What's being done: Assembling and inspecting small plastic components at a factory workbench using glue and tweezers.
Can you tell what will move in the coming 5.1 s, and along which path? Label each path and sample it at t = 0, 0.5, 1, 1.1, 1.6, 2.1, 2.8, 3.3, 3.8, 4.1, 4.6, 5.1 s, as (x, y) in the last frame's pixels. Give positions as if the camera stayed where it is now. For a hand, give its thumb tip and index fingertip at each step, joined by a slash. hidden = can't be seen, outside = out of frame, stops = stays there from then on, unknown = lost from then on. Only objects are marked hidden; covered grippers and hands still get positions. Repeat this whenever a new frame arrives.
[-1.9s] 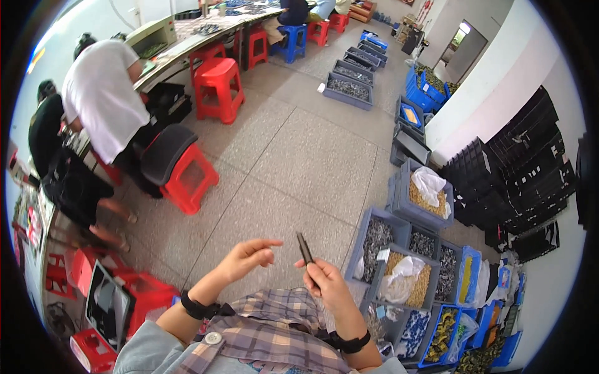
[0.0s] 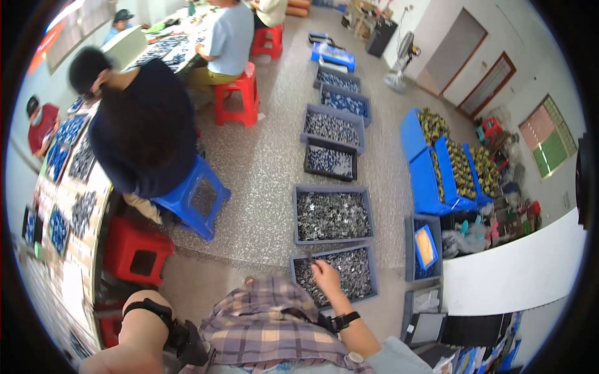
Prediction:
black tweezers: (314, 261) (316, 120) (318, 70) (322, 69) (314, 33) (320, 24) (305, 8) (291, 4) (278, 2) (275, 0) outside outside
right hand: (314, 266)/(316, 264) (317, 122)/(318, 125) (317, 70)/(318, 72) (321, 68)/(321, 71) (316, 33)/(316, 35) (319, 23)/(320, 25) (306, 8)/(307, 9) (293, 3)/(293, 4) (279, 1)/(278, 2) outside/(276, 1) outside/(275, 1) outside

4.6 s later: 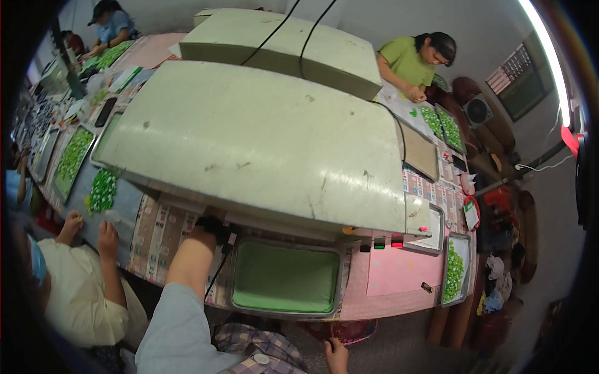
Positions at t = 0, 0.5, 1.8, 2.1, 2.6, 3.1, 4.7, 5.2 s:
black tweezers: (331, 342) (337, 330) outside (354, 371) outside outside outside outside
blue toy figure with grey base: hidden (287, 321) outside outside outside outside outside outside
left hand: (245, 188)/(245, 183) (288, 324)/(288, 314) outside/(331, 368) outside/(328, 368) outside outside outside outside
right hand: (327, 342)/(329, 339) (337, 340)/(331, 335) outside/(349, 373) outside/(351, 366) outside/(348, 366) outside outside outside

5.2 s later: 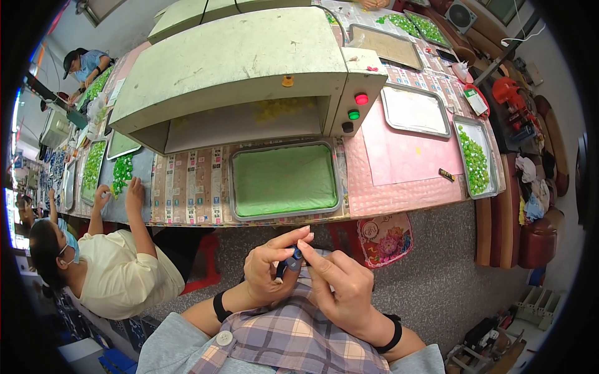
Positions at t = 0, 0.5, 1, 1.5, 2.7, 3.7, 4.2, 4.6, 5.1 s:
black tweezers: (308, 265) (307, 266) (308, 265) hidden (312, 262) (312, 264) (311, 263) (312, 263) (327, 257)

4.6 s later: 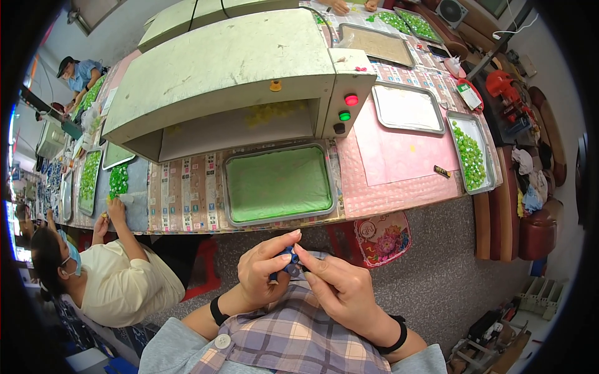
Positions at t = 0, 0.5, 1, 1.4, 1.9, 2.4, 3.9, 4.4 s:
black tweezers: (305, 268) (320, 262) (314, 263) (309, 264) (315, 261) (332, 263) (342, 261) (331, 253)
left hand: (290, 260)/(288, 255) (289, 261)/(288, 254) (292, 261)/(288, 254) (296, 260)/(291, 252) (296, 260)/(293, 250) (300, 261)/(294, 250) (299, 268)/(307, 260) (297, 273)/(304, 266)
right hand: (309, 277)/(300, 247) (320, 270)/(313, 241) unknown

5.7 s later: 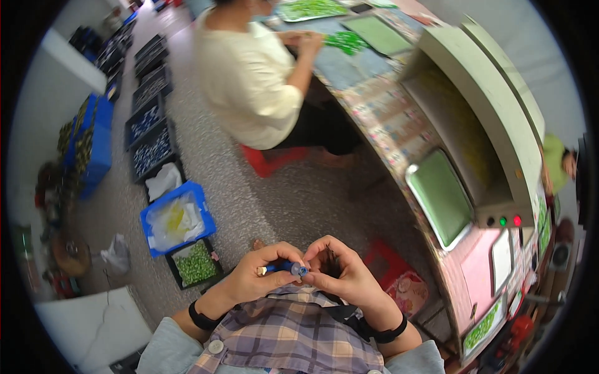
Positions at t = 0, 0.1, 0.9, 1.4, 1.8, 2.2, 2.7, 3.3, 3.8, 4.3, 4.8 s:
black tweezers: (332, 263) (265, 250) (109, 127) hidden hidden hidden (145, 9) outside outside outside outside
blue toy figure with grey base: (285, 267) (224, 261) (104, 135) (112, 71) (123, 41) (136, 21) (143, 10) outside outside outside outside
left hand: (295, 277)/(301, 264) (235, 268)/(237, 256) (109, 136)/(101, 130) (113, 73)/(109, 71) (125, 41)/(123, 39) (137, 22)/(135, 19) (143, 11)/(142, 9) outside outside outside outside
right hand: (305, 278)/(307, 259) (245, 264)/(247, 246) (108, 128)/(110, 126) (115, 70)/(116, 70) (127, 38)/(128, 42) (139, 19)/(138, 23) (146, 8)/(146, 9) outside outside outside outside

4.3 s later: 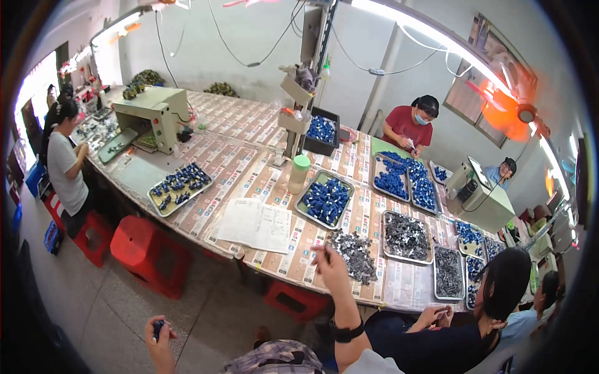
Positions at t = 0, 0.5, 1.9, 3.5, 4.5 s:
black tweezers: (327, 254) (365, 147) hidden hidden (235, 195)
blue toy figure with grey base: (158, 328) (175, 202) hidden (200, 175) (194, 183)
left hand: (167, 325)/(165, 319) (182, 203)/(183, 201) (198, 189)/(195, 191) (206, 180)/(208, 173) (203, 186)/(203, 180)
right hand: (320, 254)/(314, 253) (354, 149)/(356, 150) (326, 150)/(326, 151) (219, 194)/(226, 189) (214, 197)/(220, 189)

